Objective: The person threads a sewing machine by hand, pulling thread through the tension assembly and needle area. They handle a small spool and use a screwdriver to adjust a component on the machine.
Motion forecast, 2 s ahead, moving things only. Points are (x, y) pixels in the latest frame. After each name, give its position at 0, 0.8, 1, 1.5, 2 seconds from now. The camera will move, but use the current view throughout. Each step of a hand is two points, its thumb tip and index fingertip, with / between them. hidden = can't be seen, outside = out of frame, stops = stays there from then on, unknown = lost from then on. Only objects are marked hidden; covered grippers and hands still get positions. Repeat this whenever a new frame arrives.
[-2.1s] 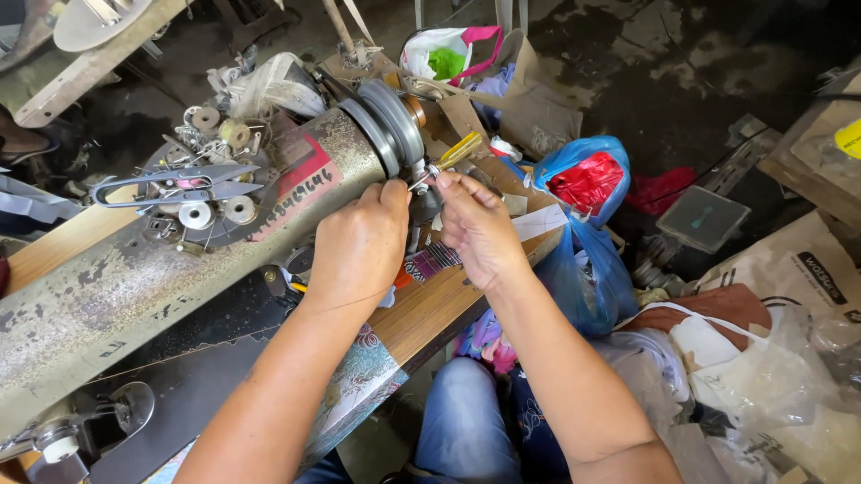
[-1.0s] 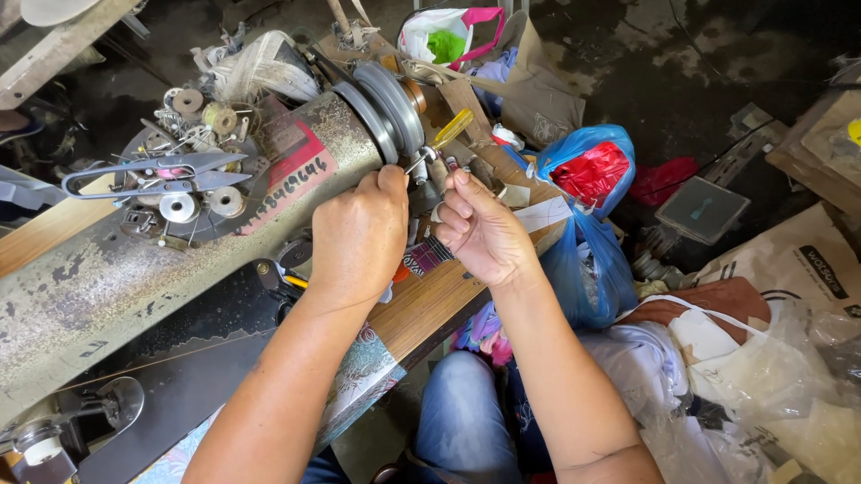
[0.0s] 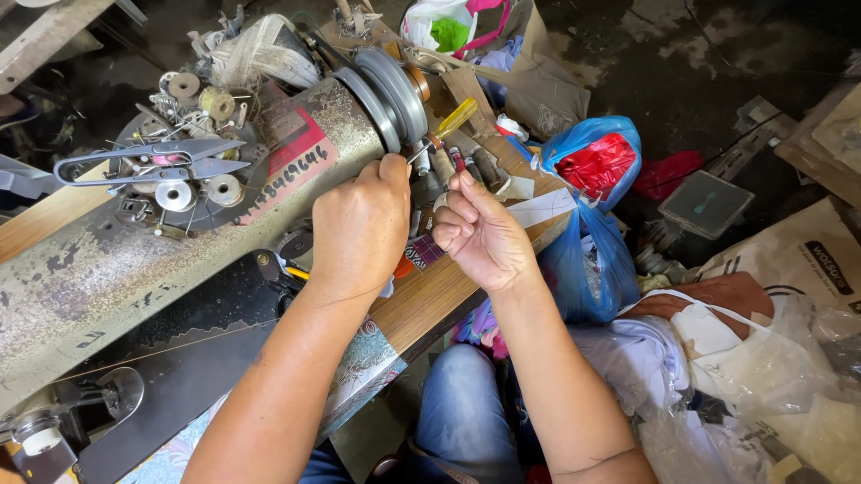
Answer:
yellow-handled screwdriver: (443, 130) (478, 186) (461, 220) (354, 312) (320, 333)
small metal bobbin with brown thread: (432, 142) (455, 200) (437, 236) (329, 329) (176, 435)
left hand: (399, 173)/(390, 177) (419, 228)/(405, 230) (416, 262)/(402, 233) (313, 355)/(303, 334) (183, 444)/(168, 427)
right hand: (463, 177)/(454, 184) (471, 190)/(448, 173) (452, 223)/(431, 210) (355, 313)/(344, 296) (320, 333)/(303, 313)

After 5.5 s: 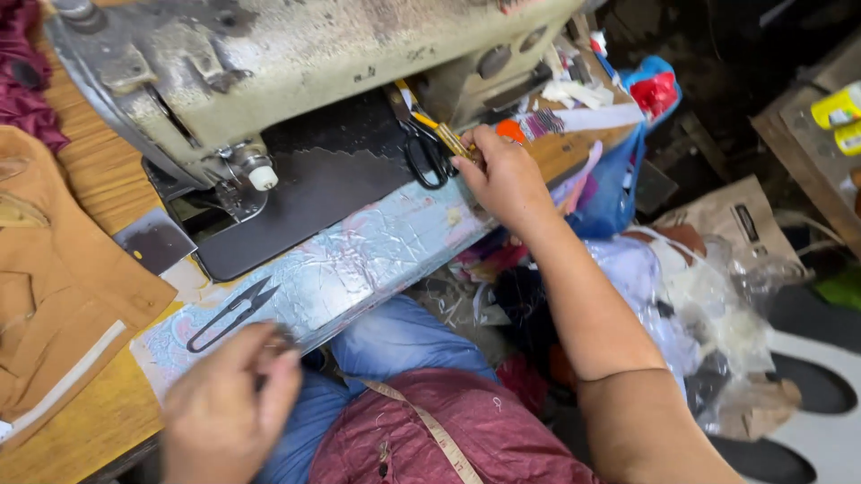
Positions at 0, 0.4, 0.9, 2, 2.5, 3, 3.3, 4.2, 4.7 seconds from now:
yellow-handled screwdriver: (451, 141) (350, 168) (368, 147) stops
small metal bobbin with brown thread: (282, 340) (330, 278) (333, 275) (218, 324) (199, 345) (181, 380) (198, 398) outside (117, 408)
left hand: (280, 353)/(264, 328) (338, 302)/(321, 276) (330, 287)/(316, 268) (222, 374)/(226, 391) (208, 401)/(202, 393) (204, 419)/(202, 421) (165, 412)/(158, 424) outside outside
right hand: (455, 165)/(466, 154) (366, 163)/(344, 152) (353, 278)/(335, 261) (233, 334)/(216, 315) (214, 348)/(193, 332) (197, 383)/(171, 365) (206, 408)/(179, 392) outside (134, 405)/(99, 390)

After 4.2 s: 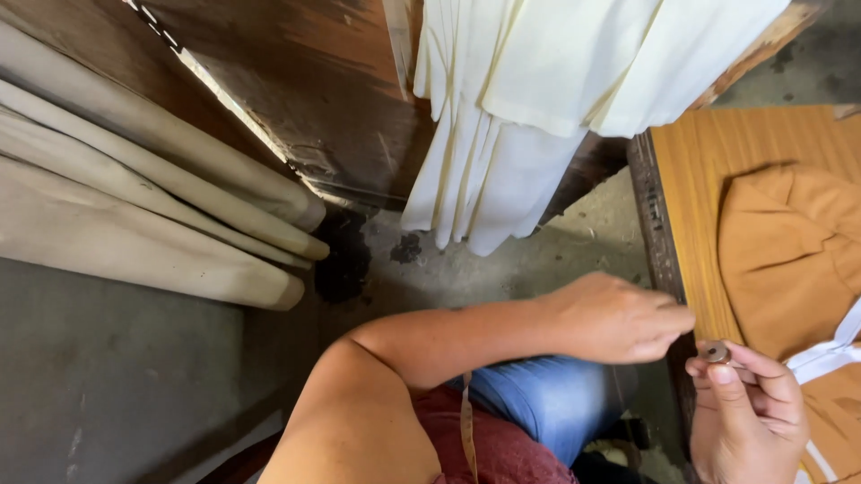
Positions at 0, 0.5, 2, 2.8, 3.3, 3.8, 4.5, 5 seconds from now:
small metal bobbin with brown thread: (714, 352) (765, 448) outside outside outside outside outside outside
left hand: (676, 336)/(663, 333) (733, 418)/(739, 408) outside outside outside outside outside outside
right hand: (717, 370)/(734, 350) (769, 468)/(795, 451) outside outside outside outside outside outside

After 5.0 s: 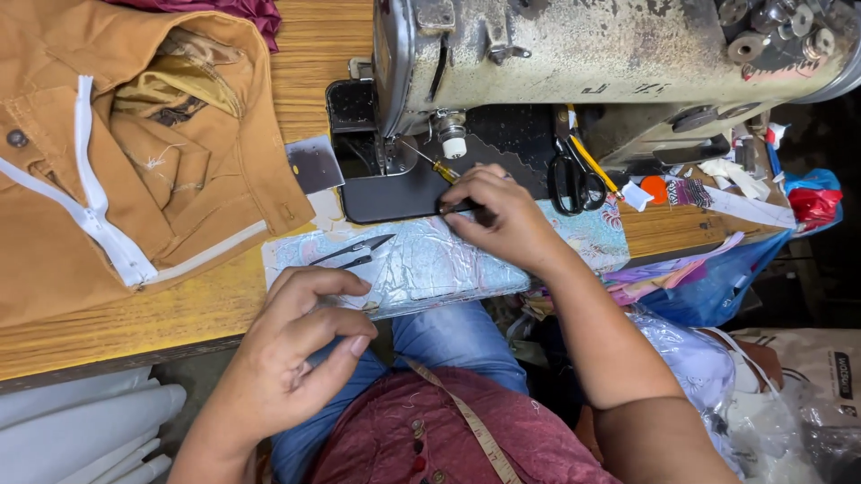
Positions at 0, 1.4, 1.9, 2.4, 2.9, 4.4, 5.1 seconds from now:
small metal bobbin with brown thread: (443, 207) (485, 155) (500, 156) (512, 173) (487, 197) (508, 165) (483, 188)
left hand: (359, 336)/(371, 332) (480, 250)/(476, 258) (392, 278)/(397, 284) (376, 323)/(383, 317) (296, 276)/(298, 252) (434, 281)/(434, 286) (371, 267)/(370, 283)
right hand: (448, 216)/(445, 201) (488, 162)/(484, 146) (501, 166)/(498, 148) (513, 180)/(516, 161) (491, 208)/(486, 190) (507, 177)/(509, 160) (485, 197)/(485, 183)

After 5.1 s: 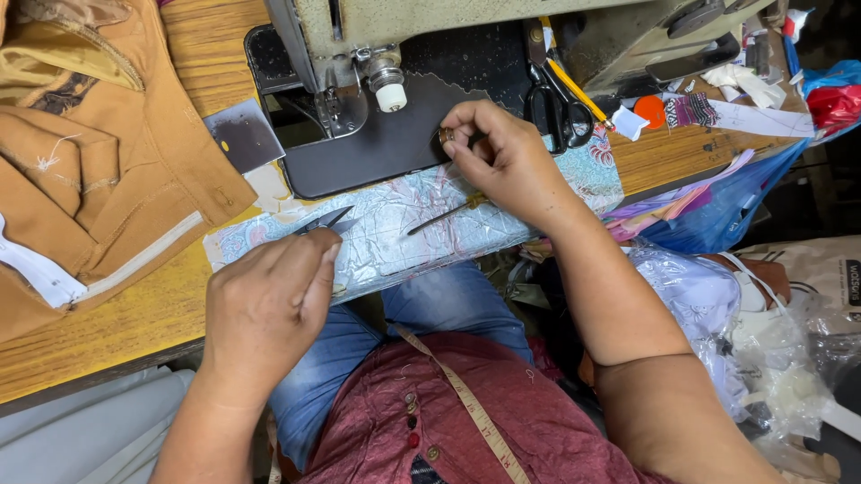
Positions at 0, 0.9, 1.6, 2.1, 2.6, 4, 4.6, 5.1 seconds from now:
small metal bobbin with brown thread: (445, 136) (475, 125) (475, 126) (479, 111) (463, 120) (485, 150) (398, 198) (315, 263)
right hand: (449, 146)/(446, 130) (476, 138)/(474, 122) (477, 140)/(475, 117) (480, 123)/(480, 107) (465, 135)/(464, 113) (483, 160)/(493, 138) (403, 208)/(403, 183) (328, 269)/(310, 250)

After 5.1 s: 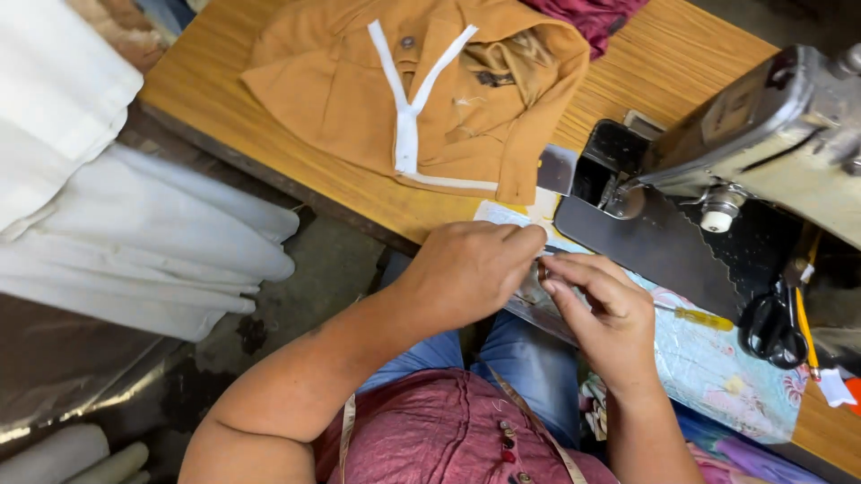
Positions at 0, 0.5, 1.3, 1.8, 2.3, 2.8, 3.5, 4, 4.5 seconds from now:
small metal bobbin with brown thread: (543, 273) (536, 268) (538, 267) (536, 267) (543, 267) (550, 250) (536, 269) (556, 259) (566, 258)
left hand: (527, 254)/(533, 249) (518, 253)/(527, 249) (513, 247)/(511, 242) (523, 249)/(511, 252) (531, 257)/(517, 258) (539, 269)/(525, 273) (530, 244)/(515, 249) (557, 242)/(544, 250) (565, 253)/(547, 260)
right hand: (546, 283)/(550, 262) (538, 282)/(543, 262) (540, 279)/(545, 256) (544, 282)/(545, 257) (548, 279)/(546, 256) (551, 269)/(557, 248) (536, 272)/(541, 254) (556, 269)/(564, 250) (560, 269)/(569, 249)

